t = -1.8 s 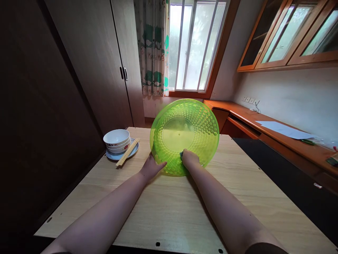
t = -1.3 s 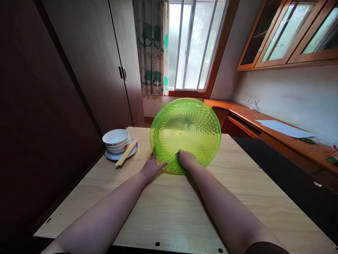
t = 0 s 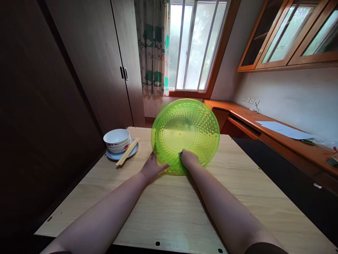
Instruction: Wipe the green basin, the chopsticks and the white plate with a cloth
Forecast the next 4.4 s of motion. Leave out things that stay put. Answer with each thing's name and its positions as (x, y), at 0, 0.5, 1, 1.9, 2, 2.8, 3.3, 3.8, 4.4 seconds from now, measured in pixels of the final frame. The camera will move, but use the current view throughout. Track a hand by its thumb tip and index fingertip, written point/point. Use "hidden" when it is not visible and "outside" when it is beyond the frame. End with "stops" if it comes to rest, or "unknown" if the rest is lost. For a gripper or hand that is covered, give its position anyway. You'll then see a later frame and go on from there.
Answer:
left hand: (168, 164)/(160, 147) (167, 162)/(161, 150) (166, 162)/(161, 148) (167, 163)/(164, 152) (167, 163)/(164, 151) (169, 165)/(165, 153) (167, 165)/(165, 155) (165, 164)/(162, 151) (168, 164)/(167, 155)

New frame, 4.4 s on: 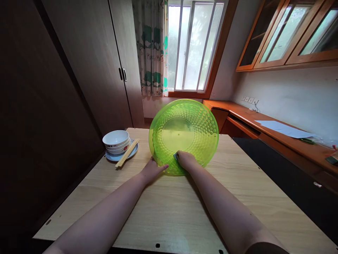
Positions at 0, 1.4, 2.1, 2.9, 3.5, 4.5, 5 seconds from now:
green plastic basin: (183, 137) (185, 138) (186, 138) (186, 138) (185, 138) (184, 140) (199, 146)
gray-blue cloth: (176, 157) (175, 157) (174, 157) (175, 157) (178, 156) (169, 151) (174, 139)
left hand: (168, 165)/(167, 156) (169, 167)/(169, 158) (165, 163)/(164, 153) (168, 165)/(165, 154) (165, 163)/(162, 151) (163, 159)/(161, 148) (169, 166)/(168, 152)
right hand: (178, 156)/(178, 156) (177, 156)/(177, 157) (176, 156)/(176, 157) (178, 155)/(177, 156) (180, 156)/(179, 156) (169, 160)/(164, 154) (170, 153)/(169, 142)

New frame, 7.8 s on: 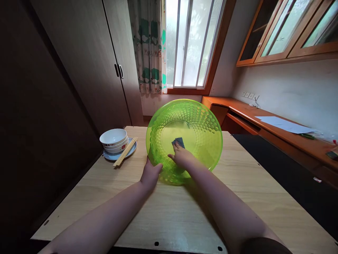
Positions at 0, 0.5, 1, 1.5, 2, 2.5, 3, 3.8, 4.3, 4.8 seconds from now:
green plastic basin: (184, 141) (185, 142) (186, 143) (197, 145) (185, 144) (186, 141) (186, 141) (178, 142) (177, 143) (180, 146)
gray-blue cloth: (178, 143) (173, 143) (199, 140) (190, 128) (188, 160) (196, 136) (193, 132) (174, 157) (168, 165) (176, 152)
left hand: (162, 164)/(157, 151) (162, 164)/(158, 150) (162, 164)/(158, 149) (169, 169)/(165, 153) (162, 164)/(157, 148) (163, 164)/(159, 148) (162, 164)/(158, 149) (160, 160)/(156, 149) (155, 154)/(149, 146) (150, 150)/(141, 142)
right hand: (168, 154)/(174, 143) (167, 157)/(167, 144) (184, 143)/(193, 138) (178, 138)/(182, 126) (180, 157)/(184, 159) (180, 145)/(181, 134) (184, 142)/(185, 132) (174, 165)/(171, 161) (167, 168)/(168, 165) (171, 146)/(171, 143)

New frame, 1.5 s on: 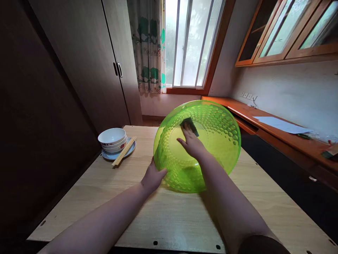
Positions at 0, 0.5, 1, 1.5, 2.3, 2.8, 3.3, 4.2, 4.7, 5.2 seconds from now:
green plastic basin: (196, 145) (184, 143) (185, 140) (185, 141) (177, 141) (175, 142) (179, 145) stops
gray-blue cloth: (189, 128) (187, 160) (195, 135) (192, 132) (173, 157) (166, 164) (174, 151) (160, 158) (159, 160) (156, 158)
left hand: (168, 169)/(164, 152) (161, 163)/(156, 147) (161, 163)/(157, 147) (161, 164)/(157, 148) (159, 159)/(155, 149) (153, 154)/(147, 146) (149, 149)/(140, 142) (158, 155)/(157, 149) (156, 156)/(160, 148) (152, 156)/(158, 148)
right hand: (177, 137)/(181, 125) (179, 156)/(182, 158) (179, 145)/(180, 134) (183, 141)/(184, 132) (173, 164)/(170, 160) (166, 167)/(166, 165) (170, 145)/(170, 142) (162, 155)/(162, 152) (160, 156)/(155, 153) (161, 154)/(158, 149)

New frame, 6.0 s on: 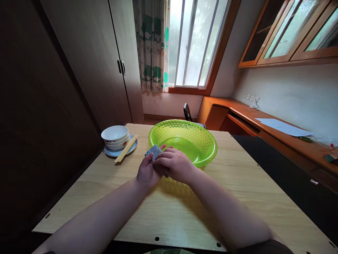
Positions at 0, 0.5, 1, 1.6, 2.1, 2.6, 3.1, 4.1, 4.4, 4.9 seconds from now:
gray-blue cloth: (155, 154) (156, 156) (155, 156) (155, 156) (157, 155) (157, 161) (156, 153) (165, 174) (164, 173) (165, 169)
left hand: (154, 151)/(166, 144) (153, 148)/(165, 144) (150, 147)/(165, 144) (149, 147)/(165, 143) (150, 147)/(165, 144) (152, 148)/(166, 145) (154, 150)/(166, 145) (163, 170)/(168, 156) (165, 169)/(168, 159) (163, 159)/(170, 155)
right hand: (156, 166)/(153, 165) (158, 170)/(160, 167) (156, 173)/(158, 171) (159, 167)/(159, 165) (154, 171)/(158, 171) (158, 161)/(160, 161) (156, 163)/(157, 166) (165, 163)/(163, 159) (164, 163)/(163, 161) (168, 157)/(168, 156)

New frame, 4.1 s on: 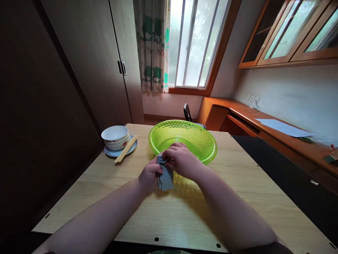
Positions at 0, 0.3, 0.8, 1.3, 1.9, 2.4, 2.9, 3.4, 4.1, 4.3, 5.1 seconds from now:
gray-blue cloth: (165, 174) (164, 173) (164, 169) (177, 171) (175, 172) (175, 170) (174, 171) (178, 170) (175, 167) stops
left hand: (163, 170)/(168, 156) (165, 169)/(168, 160) (162, 159)/(170, 155) (167, 160)/(171, 156) (168, 159)/(172, 156) (174, 166)/(176, 157) (172, 162)/(177, 158) (173, 165)/(177, 160) (174, 165)/(178, 161) (173, 161)/(177, 162) (172, 167)/(170, 150)
right hand: (164, 163)/(163, 160) (164, 163)/(162, 162) (167, 157)/(167, 156) (188, 162)/(189, 156) (183, 167)/(179, 159) (172, 155)/(171, 152) (171, 154)/(170, 150) (169, 156)/(169, 150) (171, 150)/(177, 153) (172, 145)/(179, 151) (175, 146)/(177, 146)

